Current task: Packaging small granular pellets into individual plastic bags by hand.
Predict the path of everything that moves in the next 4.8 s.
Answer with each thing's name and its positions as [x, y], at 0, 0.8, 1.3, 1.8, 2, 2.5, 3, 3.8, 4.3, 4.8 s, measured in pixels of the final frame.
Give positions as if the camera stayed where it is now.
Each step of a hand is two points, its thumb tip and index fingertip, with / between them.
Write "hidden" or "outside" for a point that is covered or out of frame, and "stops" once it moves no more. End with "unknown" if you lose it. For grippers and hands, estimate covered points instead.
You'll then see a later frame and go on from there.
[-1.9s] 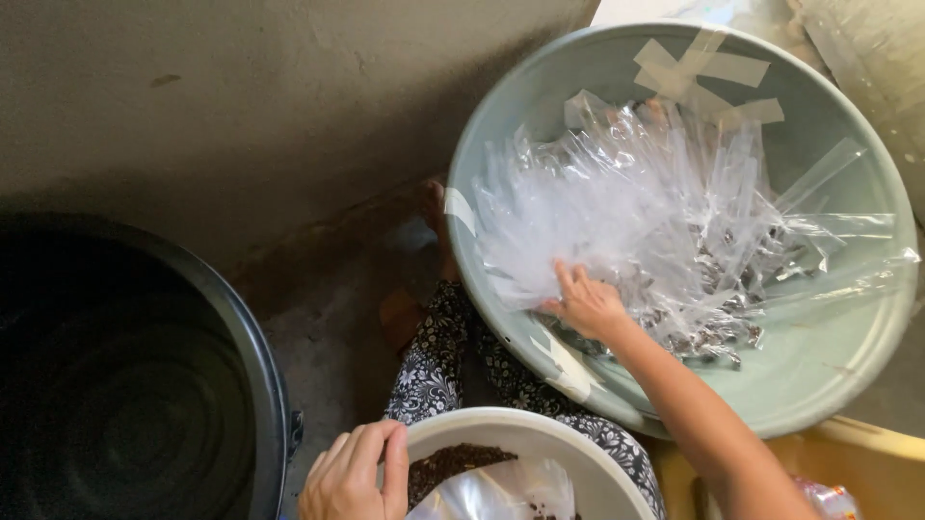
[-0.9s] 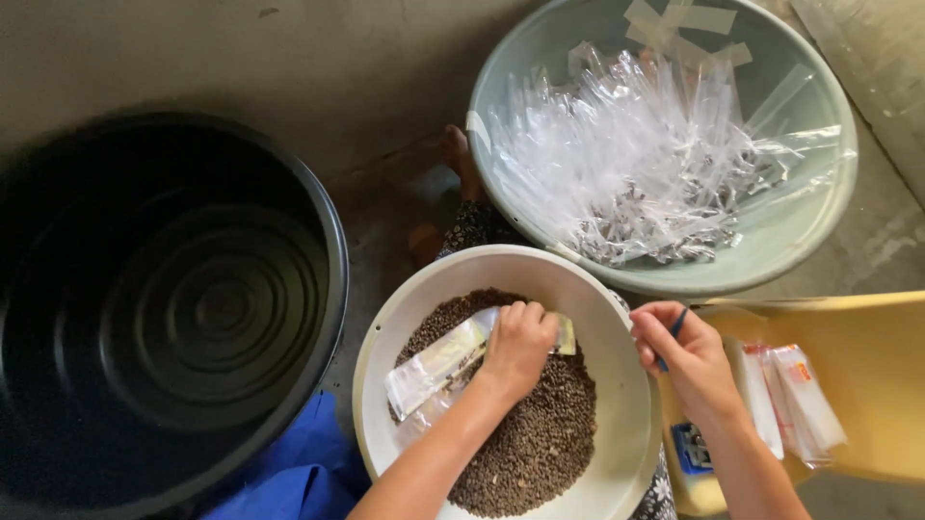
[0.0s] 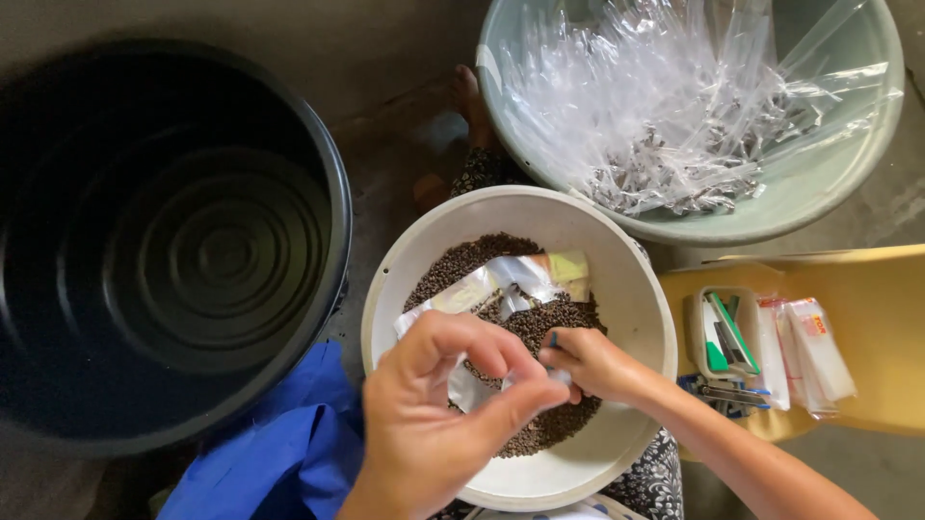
small blue spoon: [554, 341] [593, 323] [585, 328] [593, 347] [567, 361] [555, 333] [640, 336] hidden hidden [613, 326]
narrow clear plastic bag: [541, 380] [530, 321] [539, 313] [526, 311] [552, 305] [532, 384] [579, 368] [552, 309] [574, 319] [569, 338]
left hand: [554, 401]/[498, 374] [573, 321]/[561, 296] [569, 319]/[562, 304] [553, 319]/[549, 295] [562, 325]/[574, 304] [578, 410]/[519, 388] [600, 381]/[580, 349] [510, 286]/[513, 282] [549, 341]/[566, 328] [560, 367]/[559, 349]
right hand: [548, 360]/[549, 368] [568, 339]/[555, 304] [556, 338]/[549, 333] [595, 318]/[567, 322] [581, 338]/[558, 299] [549, 352]/[546, 359] [638, 335]/[614, 341] [599, 354]/[586, 342] [596, 310]/[577, 277] [581, 339]/[575, 330]

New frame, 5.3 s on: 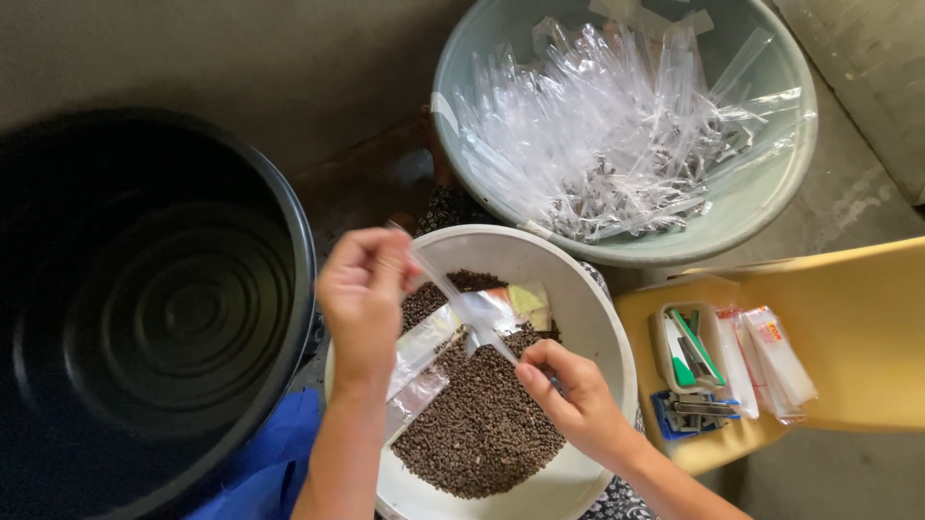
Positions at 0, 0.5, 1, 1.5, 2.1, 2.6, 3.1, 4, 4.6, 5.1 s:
small blue spoon: [555, 381] [663, 229] [623, 273] [565, 336] [547, 387] [530, 433] [560, 338] [550, 382] [582, 309] [603, 261]
narrow clear plastic bag: [465, 308] [660, 204] hidden hidden hidden hidden hidden hidden hidden hidden
narrow clear plastic bag: hidden [532, 312] [553, 397] [507, 422] [513, 375] [495, 385] [539, 373] [496, 338] [639, 182] hidden
left hand: [406, 244]/[408, 243] [524, 305]/[527, 306] [564, 436]/[529, 420] [532, 427]/[520, 421] [562, 383]/[541, 334] [487, 334]/[496, 310] [530, 372]/[536, 366] [474, 312]/[478, 328] [466, 281]/[471, 225] [483, 275]/[482, 234]
right hand: [522, 373]/[518, 380] [644, 222]/[651, 216] [513, 365]/[501, 360] [570, 311]/[556, 333] [524, 392]/[506, 379] [515, 431]/[492, 409] [537, 344]/[548, 347] [522, 377]/[519, 388] [633, 198]/[643, 195] [578, 254]/[578, 247]

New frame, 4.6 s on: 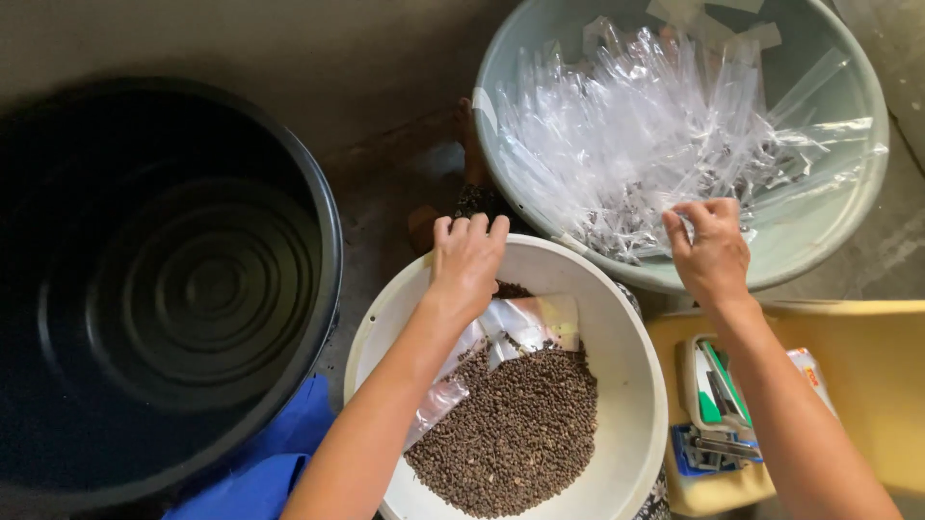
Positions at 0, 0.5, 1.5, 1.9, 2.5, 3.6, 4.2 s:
white plastic bowl of pellets: [506, 387] [506, 387] [524, 382] [596, 328] [507, 385] [515, 378] [515, 378]
small blue spoon: [606, 328] [631, 279] [667, 281] [669, 290] [673, 304] [561, 331] [610, 357]
narrow clear plastic bag: hidden hidden hidden hidden hidden [571, 392] [559, 419]
left hand: [486, 285]/[496, 229] [504, 280]/[506, 239] [484, 267]/[481, 266] [343, 431]/[345, 432] [437, 374]/[444, 377] [599, 440]/[568, 414] [588, 429]/[570, 405]
right hand: [668, 216]/[678, 213] [605, 269]/[606, 261] [646, 275]/[644, 266] [714, 267]/[705, 265] [648, 298]/[645, 289] [558, 356]/[538, 344] [612, 343]/[600, 364]

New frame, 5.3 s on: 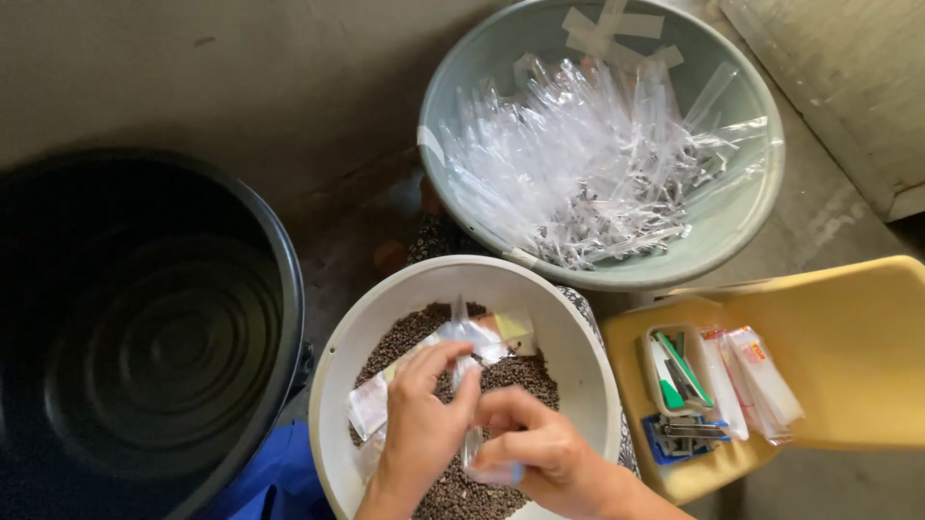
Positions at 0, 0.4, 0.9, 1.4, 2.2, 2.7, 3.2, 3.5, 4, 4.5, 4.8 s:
small blue spoon: [516, 471] [513, 367] [554, 363] [638, 269] hidden hidden [568, 348] [584, 350] [608, 353] [558, 424] [515, 461]
narrow clear plastic bag: [467, 387] [483, 374] [507, 369] [613, 228] hidden hidden hidden hidden hidden hidden hidden
narrow clear plastic bag: hidden hidden hidden hidden [496, 360] [456, 453] [512, 416] [492, 369] [509, 393] [483, 368] [462, 370]
left hand: [471, 376]/[476, 346] [480, 368]/[470, 354] [520, 406]/[512, 377] [502, 307]/[511, 300] [481, 395]/[484, 387] [474, 445]/[441, 433] [522, 400]/[509, 389] [495, 393]/[457, 379] [454, 351]/[465, 317] [460, 336]/[466, 331] [457, 350]/[470, 330]
right hand: [478, 476]/[477, 469] [493, 375]/[490, 371] [521, 371]/[514, 331] [617, 261]/[623, 269] [507, 384]/[481, 323] [488, 396]/[494, 414] [579, 346]/[555, 357] [515, 387]/[496, 366] [571, 363]/[571, 354] [514, 420]/[497, 403] [489, 451]/[469, 446]

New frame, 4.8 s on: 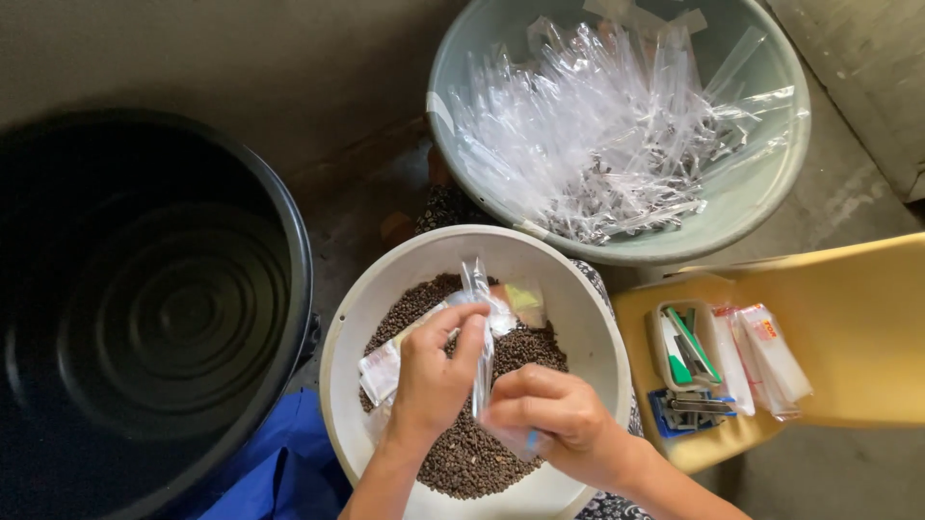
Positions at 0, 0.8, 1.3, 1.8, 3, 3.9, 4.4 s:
small blue spoon: [532, 438] [560, 374] hidden hidden [600, 308] [520, 436] [535, 378]
narrow clear plastic bag: [480, 347] [523, 399] [498, 289] hidden hidden hidden hidden
narrow clear plastic bag: hidden hidden hidden [527, 308] [522, 372] [476, 371] [489, 365]
left hand: [475, 326]/[488, 307] [511, 366]/[512, 359] [438, 239]/[444, 236] [528, 307]/[531, 313] [532, 381]/[510, 352] [468, 351]/[479, 325] [486, 364]/[487, 347]
right hand: [505, 427]/[487, 421] [540, 387]/[542, 413] [556, 351]/[554, 352] [635, 235]/[608, 252] [602, 307]/[580, 298] [510, 445]/[502, 444] [498, 396]/[498, 390]

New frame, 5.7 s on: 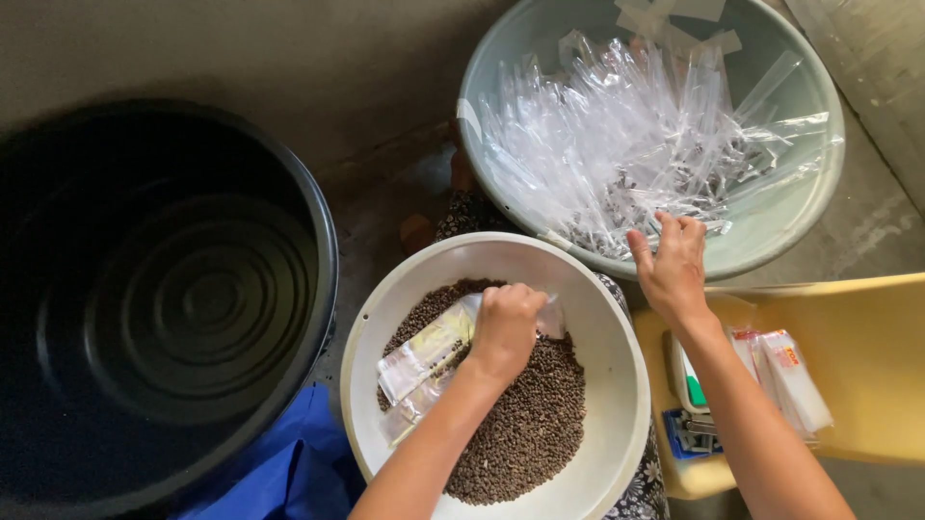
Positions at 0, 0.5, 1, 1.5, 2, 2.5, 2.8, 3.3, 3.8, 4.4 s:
small blue spoon: hidden hidden [558, 352] [561, 384] [564, 418] [550, 340] [579, 340] [563, 401] [685, 241] hidden
narrow clear plastic bag: [543, 312] [551, 411] [517, 431] [496, 350] [492, 360] [515, 347] [533, 360] [478, 323] [675, 215] hidden
narrow clear plastic bag: hidden hidden hidden hidden hidden hidden hidden hidden [545, 313] [461, 413]
left hand: [535, 303]/[546, 306] [558, 458]/[530, 442] [533, 444]/[515, 437] [521, 366]/[488, 340] [476, 327]/[485, 314] [505, 352]/[512, 348] [526, 380]/[514, 365] [413, 250]/[419, 260] [541, 308]/[543, 315] [509, 448]/[464, 428]
right hand: [630, 232]/[656, 216] [509, 392]/[484, 361] [557, 329]/[549, 356] [502, 398]/[499, 386] [524, 412]/[513, 395] [524, 346]/[534, 334] [555, 355]/[542, 357] [528, 396]/[529, 404] [669, 233]/[660, 234] [497, 377]/[493, 388]

